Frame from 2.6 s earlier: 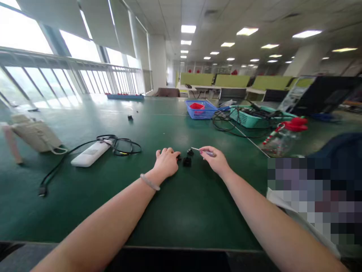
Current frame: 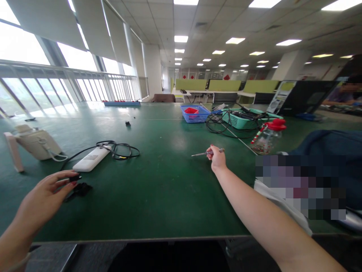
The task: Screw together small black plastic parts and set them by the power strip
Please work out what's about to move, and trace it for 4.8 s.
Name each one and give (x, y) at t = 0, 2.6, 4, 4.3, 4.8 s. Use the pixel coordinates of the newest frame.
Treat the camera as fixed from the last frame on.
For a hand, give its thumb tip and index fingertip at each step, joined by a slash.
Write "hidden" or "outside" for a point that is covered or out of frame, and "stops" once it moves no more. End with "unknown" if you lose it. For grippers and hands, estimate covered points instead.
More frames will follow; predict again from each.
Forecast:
small silver screwdriver: (208, 153) (207, 154) (199, 154) (197, 159) (194, 164)
black plastic square housing: (84, 189) hidden (180, 159) stops
flat black plastic frame: (71, 196) hidden (183, 162) stops
right hand: (210, 145)/(209, 151) (209, 146)/(207, 152) (199, 145)/(198, 156) (192, 155)/(193, 163) (188, 163)/(189, 164)

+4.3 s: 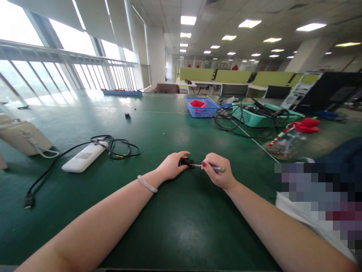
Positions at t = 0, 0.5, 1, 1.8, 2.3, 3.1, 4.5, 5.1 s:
small silver screwdriver: (209, 167) (205, 172) (209, 167) (209, 162) (210, 155) (208, 156) (208, 161) (200, 175)
right hand: (203, 162)/(204, 171) (197, 170)/(198, 171) (201, 166)/(204, 167) (202, 162)/(204, 164) (212, 151)/(210, 153) (208, 154)/(207, 153) (203, 159)/(203, 164) (195, 177)/(192, 178)

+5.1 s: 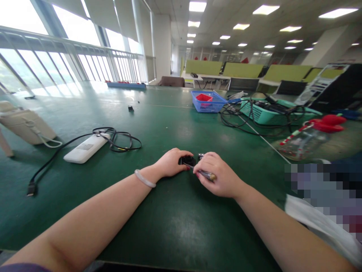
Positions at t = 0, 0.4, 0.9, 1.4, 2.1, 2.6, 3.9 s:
small silver screwdriver: (204, 172) (205, 169) (207, 159) (226, 150) (217, 153) (223, 152) (225, 152)
small black plastic insert with metal contacts: (201, 156) (201, 156) (201, 156) (201, 156) (201, 160) (199, 168) hidden
flat black plastic frame: (193, 165) (193, 165) (193, 165) (183, 152) hidden hidden hidden
left hand: (189, 168)/(193, 156) (190, 168)/(193, 156) (191, 165)/(195, 155) (179, 153)/(188, 145) (182, 155)/(184, 156) (197, 166)/(196, 155) (107, 184)/(114, 179)
right hand: (198, 174)/(195, 175) (199, 169)/(197, 171) (203, 158)/(201, 162) (229, 142)/(223, 148) (217, 145)/(214, 152) (227, 143)/(222, 150) (230, 143)/(227, 149)

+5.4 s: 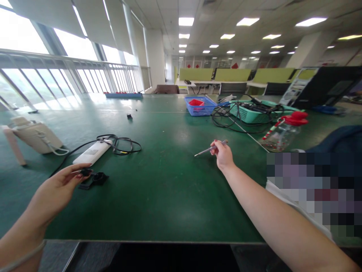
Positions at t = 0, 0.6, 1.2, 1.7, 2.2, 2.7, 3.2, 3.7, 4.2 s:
small silver screwdriver: (212, 148) (211, 148) (211, 148) (211, 148) (211, 148) (210, 149) (211, 148) (206, 147) (205, 152)
black plastic square housing: (100, 178) (100, 178) (101, 179) (95, 184) (95, 183) (95, 181) (95, 184) (175, 156) (185, 155)
small black plastic insert with metal contacts: (86, 172) (96, 173) (99, 175) (94, 178) (94, 176) hidden hidden hidden hidden
flat black plastic frame: (87, 185) (87, 185) hidden hidden hidden (89, 186) (102, 181) (176, 160) (189, 159)
left hand: (87, 174)/(90, 164) (95, 174)/(101, 167) (98, 176)/(104, 169) (89, 182)/(97, 171) (87, 181)/(88, 170) (94, 183)/(89, 171) (100, 183)/(96, 176) (173, 158)/(178, 149) (188, 160)/(191, 148)
right hand: (214, 140)/(212, 145) (213, 140)/(211, 145) (212, 140)/(211, 146) (213, 140)/(211, 146) (212, 140)/(211, 146) (212, 140)/(210, 146) (212, 140)/(211, 146) (208, 142)/(206, 146) (202, 147)/(201, 155)

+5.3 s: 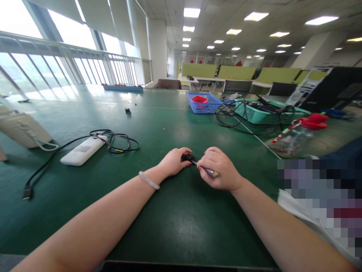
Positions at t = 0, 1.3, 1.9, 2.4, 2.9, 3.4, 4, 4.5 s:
small silver screwdriver: (206, 169) (207, 169) (209, 165) (213, 163) (212, 162) (211, 156) (210, 155) (214, 154)
small black plastic insert with metal contacts: hidden hidden hidden hidden hidden (194, 155) (204, 160) (204, 160)
right hand: (200, 168)/(198, 170) (201, 170)/(200, 172) (205, 165)/(204, 167) (207, 162)/(206, 164) (206, 162)/(204, 164) (207, 155)/(206, 158) (206, 150)/(206, 157) (211, 145)/(211, 153)

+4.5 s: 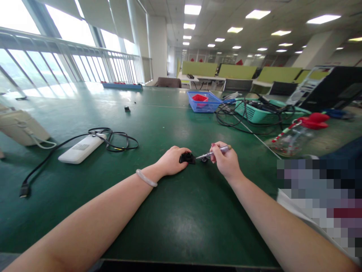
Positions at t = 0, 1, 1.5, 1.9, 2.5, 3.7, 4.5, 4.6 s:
small silver screwdriver: (214, 153) (204, 164) (206, 156) (209, 159) (232, 150) (227, 151) stops
black plastic square housing: (187, 158) (188, 158) (187, 158) (187, 158) (189, 159) (193, 161) (120, 190) hidden
small black plastic insert with metal contacts: (204, 159) (204, 159) (204, 159) (204, 159) (204, 159) (201, 162) (126, 200) (101, 196)
flat black plastic frame: (192, 162) (192, 162) (192, 162) (192, 162) (184, 149) (168, 156) hidden hidden
left hand: (187, 163)/(192, 153) (189, 165)/(192, 153) (190, 165)/(193, 153) (189, 164)/(194, 154) (179, 152)/(188, 143) (203, 165)/(200, 150) (119, 196)/(135, 190) (96, 195)/(113, 188)
right hand: (211, 144)/(211, 152) (198, 162)/(198, 167) (201, 149)/(204, 158) (204, 154)/(205, 160) (236, 138)/(231, 149) (232, 140)/(229, 149) stops

